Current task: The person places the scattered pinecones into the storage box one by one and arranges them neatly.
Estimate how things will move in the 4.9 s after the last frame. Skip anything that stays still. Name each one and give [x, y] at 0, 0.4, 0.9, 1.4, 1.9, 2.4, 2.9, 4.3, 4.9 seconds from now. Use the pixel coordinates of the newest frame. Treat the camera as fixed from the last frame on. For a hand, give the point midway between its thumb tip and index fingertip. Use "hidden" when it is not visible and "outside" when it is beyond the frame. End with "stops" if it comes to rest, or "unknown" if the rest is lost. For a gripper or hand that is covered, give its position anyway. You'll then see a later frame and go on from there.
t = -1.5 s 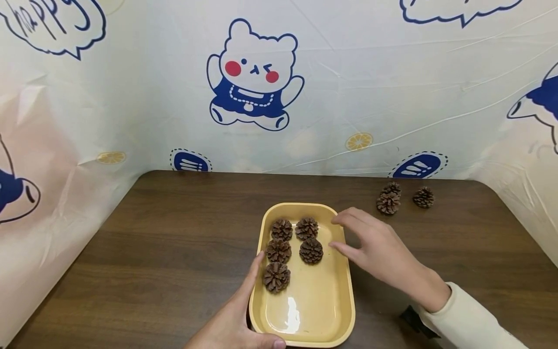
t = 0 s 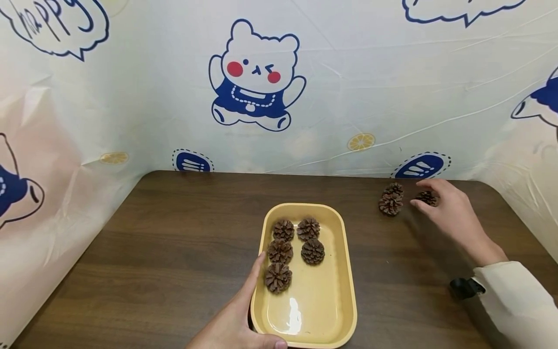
brown pinecone: [426, 199] [426, 199] [426, 198] [427, 198] [426, 196] [428, 195] [426, 191] [386, 211] [364, 234]
right hand: [409, 193] [414, 190] [416, 189] [418, 192] [419, 192] [419, 192] [414, 190] [375, 212] [351, 232]

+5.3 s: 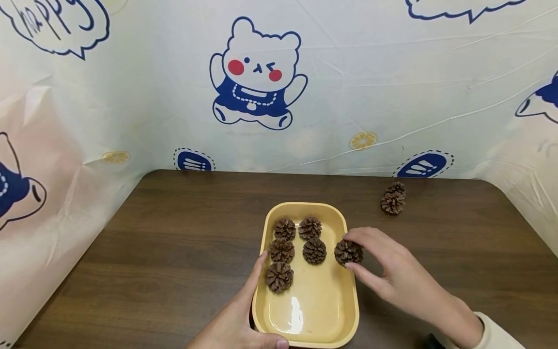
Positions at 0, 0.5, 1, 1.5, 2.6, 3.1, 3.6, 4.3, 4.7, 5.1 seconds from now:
brown pinecone: [348, 252] [328, 269] [320, 274] [318, 275] stops
right hand: [333, 251] [316, 268] [310, 277] [309, 277] [310, 275] [310, 274] [309, 276] [313, 266] [321, 252] [328, 242]

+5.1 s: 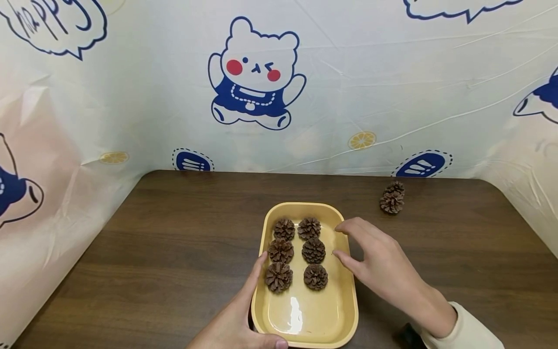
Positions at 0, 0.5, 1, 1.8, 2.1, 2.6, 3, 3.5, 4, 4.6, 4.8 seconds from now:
right hand: [327, 242] [343, 225] [355, 213] [371, 201] [375, 198] [381, 196] [383, 196] [383, 199] [385, 199] [383, 202] [382, 203]

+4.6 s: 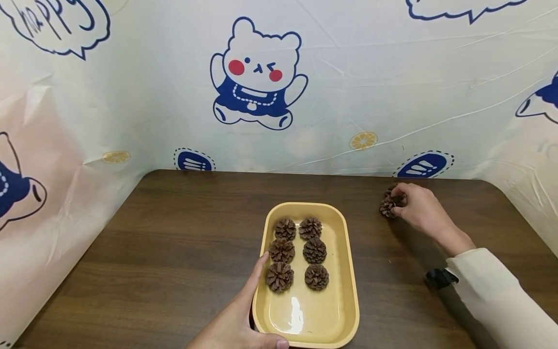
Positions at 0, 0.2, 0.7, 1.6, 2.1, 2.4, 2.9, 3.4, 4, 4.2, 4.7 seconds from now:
large brown pinecone: [391, 207] [389, 207] [387, 208] [383, 206] [371, 209] [361, 215] [344, 230] [325, 245] [304, 268] [298, 277] [287, 299]
right hand: [384, 203] [383, 204] [380, 206] [372, 203] [361, 211] [352, 215] [333, 229] [318, 243] [298, 267] [293, 276] [282, 298]

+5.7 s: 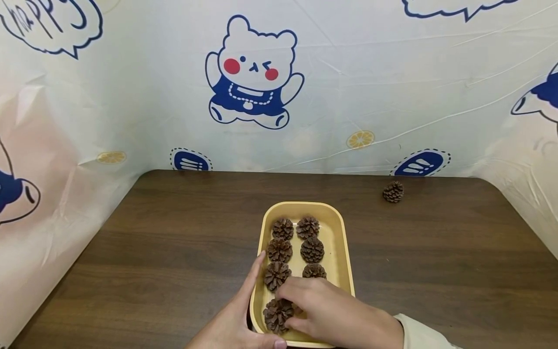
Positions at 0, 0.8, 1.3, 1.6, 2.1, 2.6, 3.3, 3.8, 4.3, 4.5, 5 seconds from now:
right hand: [270, 313] [269, 310] [269, 309] [270, 309] [271, 305] [278, 293] [293, 269] [312, 245] [329, 230] [336, 224] [351, 209]

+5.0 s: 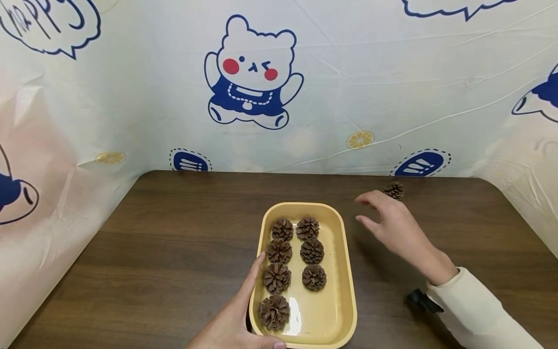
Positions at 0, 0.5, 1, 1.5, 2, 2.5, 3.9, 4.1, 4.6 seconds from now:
small brown pinecone: [394, 191] [394, 191] [394, 191] [393, 191] [393, 191] [394, 191] [390, 190] [388, 191] [381, 195]
right hand: [351, 209] [365, 194] [373, 186] [382, 184] [385, 185] [387, 187] [378, 189] [376, 191] [370, 194]

